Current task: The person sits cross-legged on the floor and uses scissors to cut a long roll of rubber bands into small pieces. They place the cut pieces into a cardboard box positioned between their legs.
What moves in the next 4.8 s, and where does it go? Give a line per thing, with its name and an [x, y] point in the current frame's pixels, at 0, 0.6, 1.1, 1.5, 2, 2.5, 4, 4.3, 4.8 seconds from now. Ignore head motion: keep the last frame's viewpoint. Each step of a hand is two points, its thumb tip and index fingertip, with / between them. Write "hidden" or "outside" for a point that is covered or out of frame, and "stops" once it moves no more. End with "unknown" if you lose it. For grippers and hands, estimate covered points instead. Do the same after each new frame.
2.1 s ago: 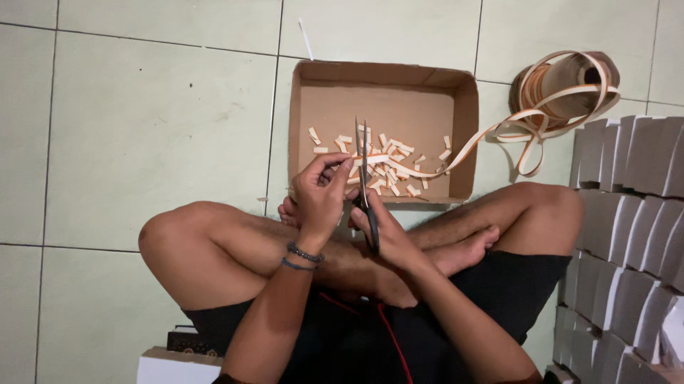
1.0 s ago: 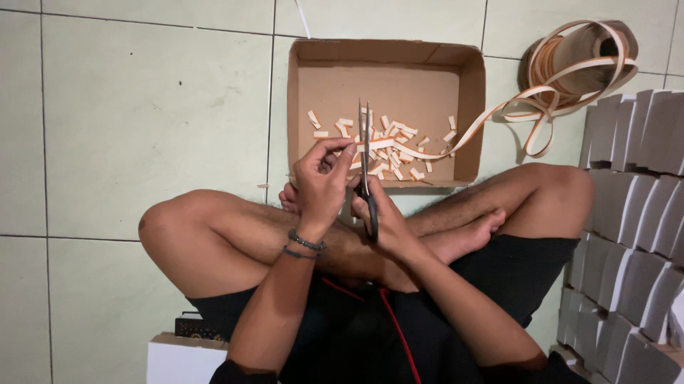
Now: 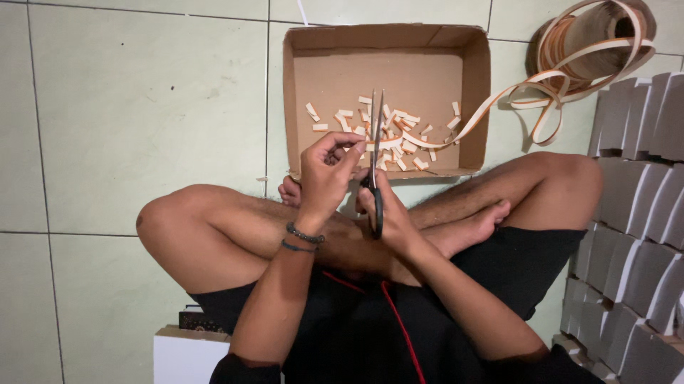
black-handled scissors: [374, 173] [412, 293] [408, 278] stops
long cream and orange rubber strip: [462, 134] [454, 129] [454, 129] [437, 150] [414, 174] [418, 173] [429, 161] [426, 160] [437, 155]
small cream rubber piece: [364, 145] [350, 136] [359, 139] [343, 130] [344, 132] [348, 133] [354, 141] [352, 145] [357, 148]
left hand: [362, 146]/[361, 139] [352, 139]/[347, 117] [360, 145]/[358, 137] [345, 135]/[345, 125] [345, 135]/[342, 127] [346, 137]/[346, 129] [356, 145]/[357, 138] [353, 151]/[355, 142] [358, 153]/[359, 146]
right hand: [360, 187]/[355, 178] [439, 328]/[427, 268] [408, 109]/[404, 102] [373, 88]/[369, 89] [366, 137]/[356, 126] [358, 140]/[355, 126] [365, 142]/[362, 140] [364, 147]/[361, 142] [365, 151]/[365, 146]

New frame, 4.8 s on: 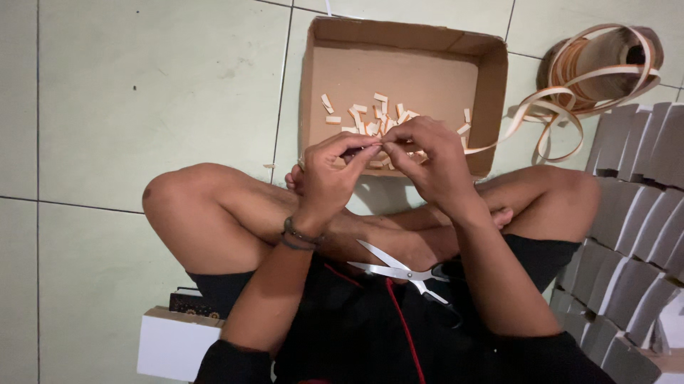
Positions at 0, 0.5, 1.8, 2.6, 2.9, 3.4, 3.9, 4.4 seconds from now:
black-handled scissors: [413, 276] [417, 277] [373, 168] [378, 159] [379, 160] [381, 162] [423, 123] [383, 57]
long cream and orange rubber strip: [479, 150] [472, 145] [464, 121] [471, 126] [472, 126] [467, 120] [467, 120] [455, 114]
small cream rubber piece: [377, 142] [373, 137] [362, 123] [373, 129] [376, 130] [378, 135] [365, 120] [368, 126]
left hand: [378, 147]/[380, 140] [368, 136]/[367, 136] [360, 124]/[356, 118] [368, 131]/[367, 123] [371, 130]/[369, 123] [373, 134]/[372, 127] [365, 131]/[363, 116] [361, 134]/[368, 126]
right hand: [385, 145]/[386, 140] [443, 314]/[445, 274] [364, 195]/[360, 178] [368, 182]/[358, 167] [368, 183]/[359, 168] [370, 180]/[361, 170] [394, 142]/[406, 123] [386, 82]/[384, 60]

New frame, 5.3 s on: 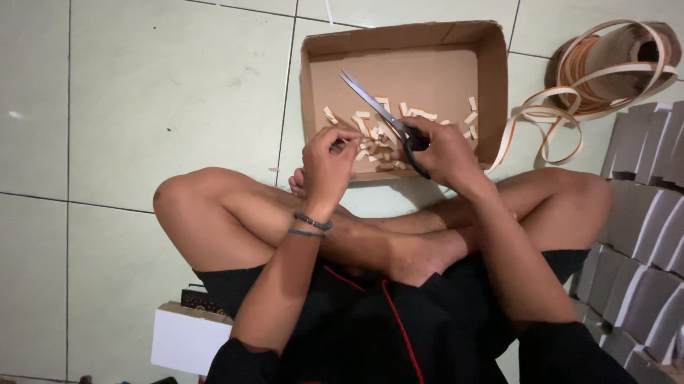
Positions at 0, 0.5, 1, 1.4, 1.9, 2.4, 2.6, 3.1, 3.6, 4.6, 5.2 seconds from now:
black-handled scissors: [395, 128] [387, 139] [405, 119] [400, 118] [397, 116] [401, 117] [402, 117] [403, 118] [410, 117] [397, 131] [431, 169]
long cream and orange rubber strip: [495, 163] [495, 166] [497, 166] [498, 162] [500, 161] [500, 161] [498, 161] [498, 159] [499, 159] [509, 162] [478, 162]
small cream rubber piece: [362, 140] [372, 142] [376, 133] [375, 135] [378, 135] [380, 135] [376, 135] [380, 134] [379, 133] [381, 147] [362, 142]
left hand: [358, 143]/[360, 138] [370, 144]/[369, 137] [373, 141]/[372, 127] [373, 140]/[373, 126] [375, 140]/[375, 128] [375, 140]/[378, 129] [379, 143]/[378, 125] [377, 138]/[379, 131] [376, 139]/[376, 128] [380, 153]/[382, 145] [361, 139]/[359, 134]
right hand: [398, 156]/[400, 126] [390, 166]/[389, 135] [380, 143]/[395, 110] [380, 143]/[394, 113] [380, 145]/[391, 112] [381, 148]/[388, 116] [382, 146]/[390, 115] [381, 149]/[390, 115] [384, 146]/[395, 115] [383, 158]/[391, 124] [408, 185]/[399, 185]

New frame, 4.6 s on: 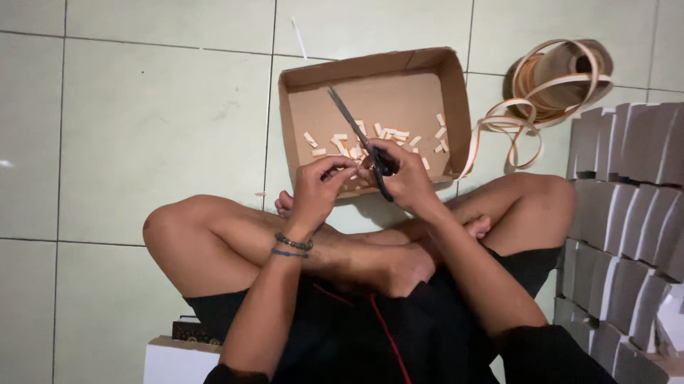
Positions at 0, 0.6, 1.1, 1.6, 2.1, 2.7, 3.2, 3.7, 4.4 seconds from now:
black-handled scissors: [369, 149] [399, 181] [349, 200] [342, 187] [342, 186] [343, 189] [348, 184] [399, 111] [372, 123]
long cream and orange rubber strip: [468, 169] [440, 170] [438, 158] [436, 157] [435, 156] [441, 150] [448, 138] [448, 138] [454, 162]
small cream rubber piece: [356, 165] [337, 162] [326, 155] [331, 154] [334, 156] [338, 154] stops
left hand: [355, 170]/[356, 163] [336, 159]/[334, 154] [323, 151]/[318, 146] [327, 152]/[324, 148] [331, 154]/[328, 150] [333, 154]/[329, 150] [339, 156]/[333, 151] [341, 161]/[340, 148] [336, 158]/[336, 149]
right hand: [358, 175]/[363, 144] [379, 197]/[373, 198] [348, 213]/[336, 219] [334, 199]/[326, 191] [333, 199]/[327, 190] [331, 199]/[328, 192] [336, 201]/[333, 197] [381, 134]/[395, 113] [369, 149]/[371, 120]

